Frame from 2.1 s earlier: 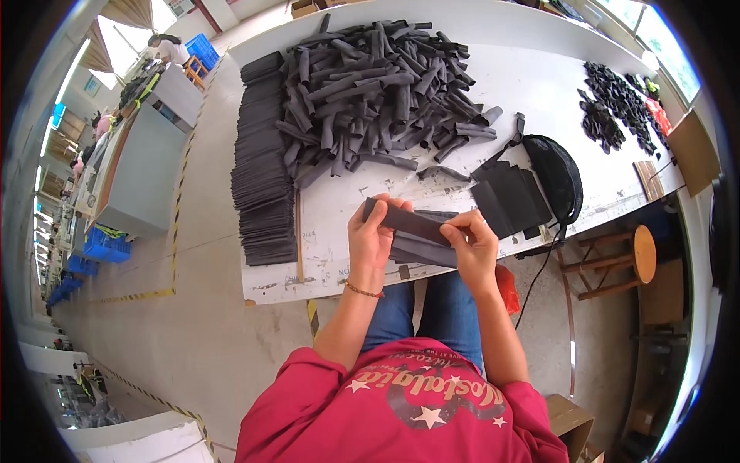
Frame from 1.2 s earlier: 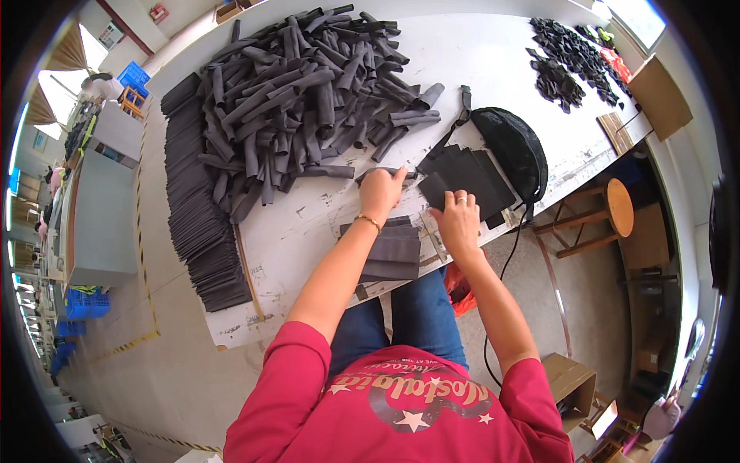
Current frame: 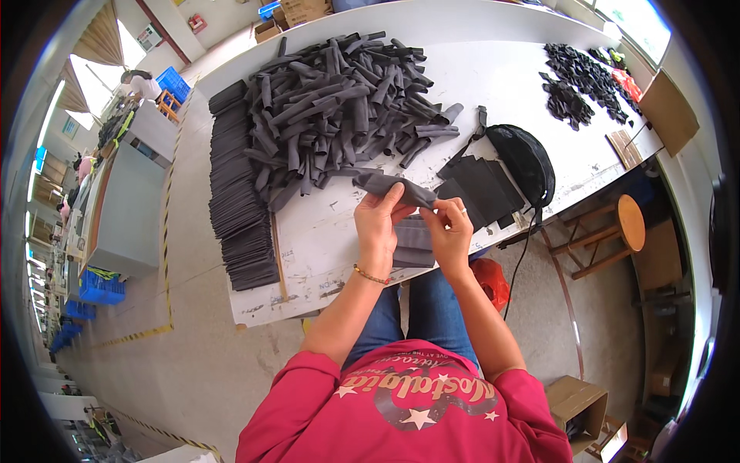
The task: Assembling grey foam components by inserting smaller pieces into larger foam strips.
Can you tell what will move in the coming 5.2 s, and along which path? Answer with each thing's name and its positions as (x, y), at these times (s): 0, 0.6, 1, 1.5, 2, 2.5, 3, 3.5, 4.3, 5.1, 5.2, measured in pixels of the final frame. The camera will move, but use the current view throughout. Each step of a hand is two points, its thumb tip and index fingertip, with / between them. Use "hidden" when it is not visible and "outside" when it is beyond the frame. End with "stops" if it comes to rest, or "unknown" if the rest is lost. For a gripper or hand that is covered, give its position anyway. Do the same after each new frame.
grey fabric sleeve: (395, 189) (391, 193) (394, 201) (396, 219) (369, 205) (352, 203) (364, 203) (369, 202) (380, 208) (358, 215) (361, 218)
black foam insert: hidden hidden hidden (449, 185) (454, 197) (457, 228) (469, 207) (422, 231) (422, 220) hidden hidden
left hand: (398, 185)/(397, 183) (396, 195)/(397, 185) (400, 208)/(397, 200) (396, 232)/(398, 227) (377, 208)/(377, 203) (361, 202)/(365, 200) (369, 198)/(371, 197) (372, 194)/(374, 194) (387, 197)/(392, 199) (382, 204)/(399, 198) (395, 210)/(412, 203)
right hand: (424, 211)/(431, 208) (429, 206)/(425, 216) (437, 187)/(439, 191) (416, 196)/(418, 200) (455, 215)/(459, 208) (464, 255)/(462, 234) (473, 224)/(481, 208) (432, 244)/(430, 223) (438, 231)/(427, 214) (414, 248)/(416, 231) (411, 247)/(412, 231)

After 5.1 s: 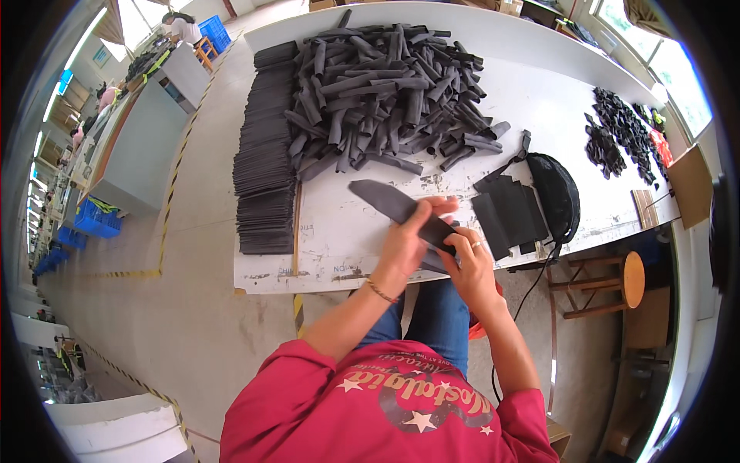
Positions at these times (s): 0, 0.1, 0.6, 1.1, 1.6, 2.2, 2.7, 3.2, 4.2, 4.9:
grey fabric sleeve: (401, 210) (404, 213) (411, 212) (407, 212) (403, 211) (410, 225) (422, 250) (421, 259) hidden hidden
stack of flat grey sleeves: (452, 227) (452, 227) (452, 227) (452, 227) (452, 227) (452, 227) (452, 227) (452, 227) (409, 220) (415, 202)
stack of flat grey sleeves: (432, 264) (432, 264) (432, 264) (432, 264) (432, 264) (432, 264) (432, 264) (418, 260) (425, 256) (416, 251)
left hand: (424, 204)/(440, 201) (435, 213)/(451, 210) (420, 198)/(439, 193) (420, 202)/(437, 196) (407, 195)/(429, 189) (374, 202)/(381, 198) (400, 228)/(397, 229) (404, 248)/(394, 245) (420, 251)/(418, 240) (413, 246)/(410, 220)
right hand: (442, 254)/(449, 238) (439, 252)/(445, 238) (451, 245)/(455, 239) (448, 239)/(452, 237) (445, 229)/(449, 233) (441, 238)/(446, 235) (450, 249)/(450, 252) (445, 246)/(451, 233) (442, 233)/(443, 215) (416, 247)/(434, 221)

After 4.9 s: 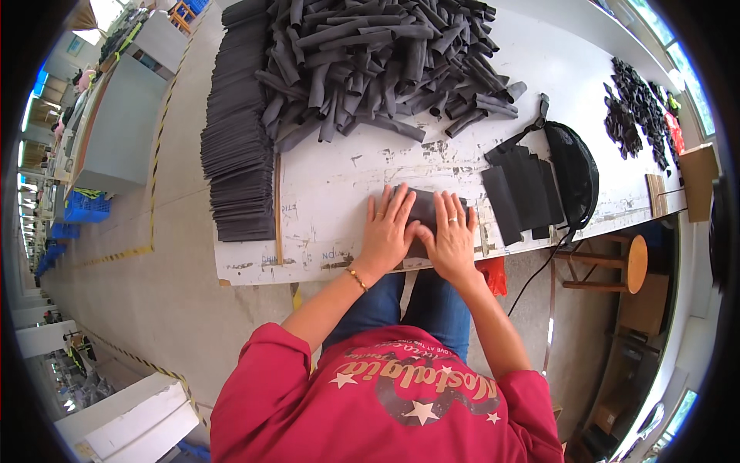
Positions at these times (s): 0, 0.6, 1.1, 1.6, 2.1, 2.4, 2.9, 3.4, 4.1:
left hand: (414, 223)/(412, 192) (418, 221)/(407, 189) (417, 235)/(415, 217) (413, 247)/(413, 238) (418, 237)/(418, 225) stops
right hand: (418, 226)/(441, 194) (419, 211)/(437, 191) (435, 228)/(438, 191) (431, 231)/(436, 191) (435, 224)/(438, 185) (436, 221)/(437, 188) (436, 223)/(436, 181) (434, 221)/(434, 186) (420, 216)/(435, 178)

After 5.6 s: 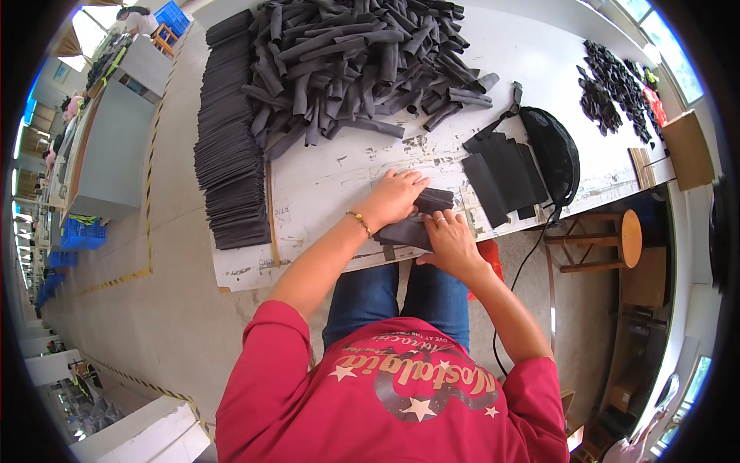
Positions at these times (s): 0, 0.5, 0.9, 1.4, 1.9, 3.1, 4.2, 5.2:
stack of flat grey sleeves: (422, 199) (432, 188) (418, 183) (426, 182) (416, 190) (422, 193) stops
stack of flat grey sleeves: (410, 235) (415, 237) (415, 237) (415, 237) (415, 237) (420, 233) (422, 221) (422, 220)
black foam insert: hidden hidden hidden hidden hidden (487, 191) (487, 191) (476, 179)
left hand: (417, 208)/(431, 182) (419, 203)/(427, 177) (412, 201)/(416, 170) (417, 187)/(412, 176) (409, 188)/(392, 168) (408, 248)/(402, 216) (411, 222)/(382, 206) (380, 145)/(382, 144)
right hand: (424, 254)/(430, 223) (442, 207)/(442, 173) (426, 187)/(434, 158) (442, 188)/(444, 177) (435, 191)/(449, 178) (437, 235)/(444, 211) (443, 218)/(462, 209) (479, 201)/(481, 196)

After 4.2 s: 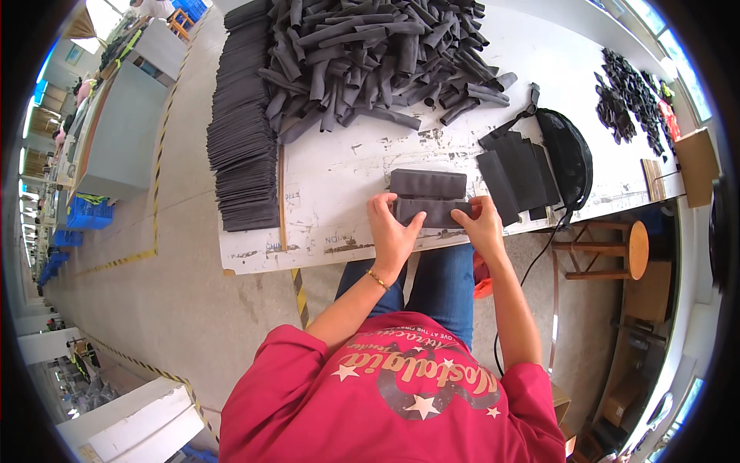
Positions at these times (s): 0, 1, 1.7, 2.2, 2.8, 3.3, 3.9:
grey fabric sleeve: (392, 117) (394, 129) (408, 119) (423, 141) (457, 174) (467, 191) (463, 194)
black foam insert: (498, 188) (488, 175) (497, 179) (484, 190) (469, 229) (452, 268) (478, 227)
left hand: (421, 214)/(394, 195) (393, 135)/(396, 134) (405, 123)/(417, 122) (419, 138)/(428, 137) (466, 225)/(472, 183) (465, 249)/(471, 218) (461, 246)/(473, 194)
right hand: (454, 212)/(473, 204) (490, 197)/(492, 192) (495, 192)/(509, 181) (475, 207)/(489, 174) (464, 237)/(471, 216) (469, 247)/(471, 234) (485, 219)/(484, 220)

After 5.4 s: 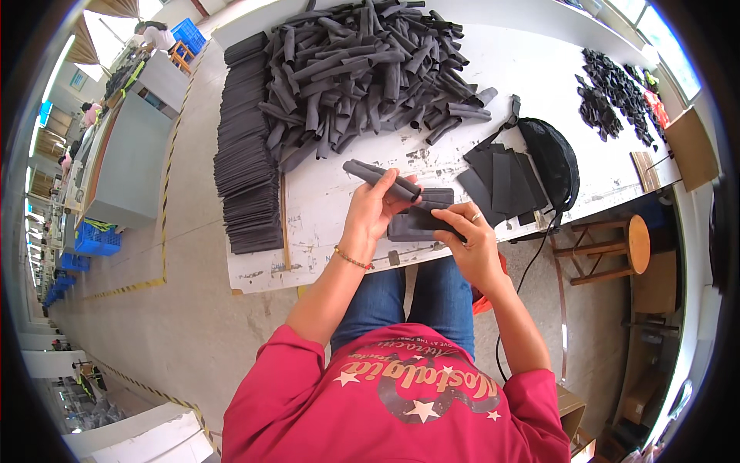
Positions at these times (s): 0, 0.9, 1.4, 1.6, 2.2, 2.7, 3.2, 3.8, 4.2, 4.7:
grey fabric sleeve: (383, 181) (380, 181) (390, 184) (385, 181) (378, 190) (381, 197) (384, 198) (388, 202) (390, 205) (403, 211)
black foam insert: (435, 221) (434, 219) (436, 205) (435, 211) hidden hidden hidden hidden hidden hidden
left hand: (393, 170)/(397, 173) (391, 172)/(393, 175) (409, 183)/(408, 178) (418, 190)/(410, 175) (404, 188)/(422, 180) (383, 181)/(402, 170) (381, 180)/(400, 169) (359, 185)/(368, 178) (355, 191)/(363, 184) (362, 189)/(373, 183)
right hand: (440, 236)/(437, 214) (438, 234)/(438, 210) (450, 218)/(446, 202) (429, 222)/(433, 194) (427, 231)/(432, 217) (427, 224)/(428, 218) (426, 222)/(429, 214) (424, 210)/(431, 206) (428, 212)/(434, 209) (443, 206)/(442, 209)

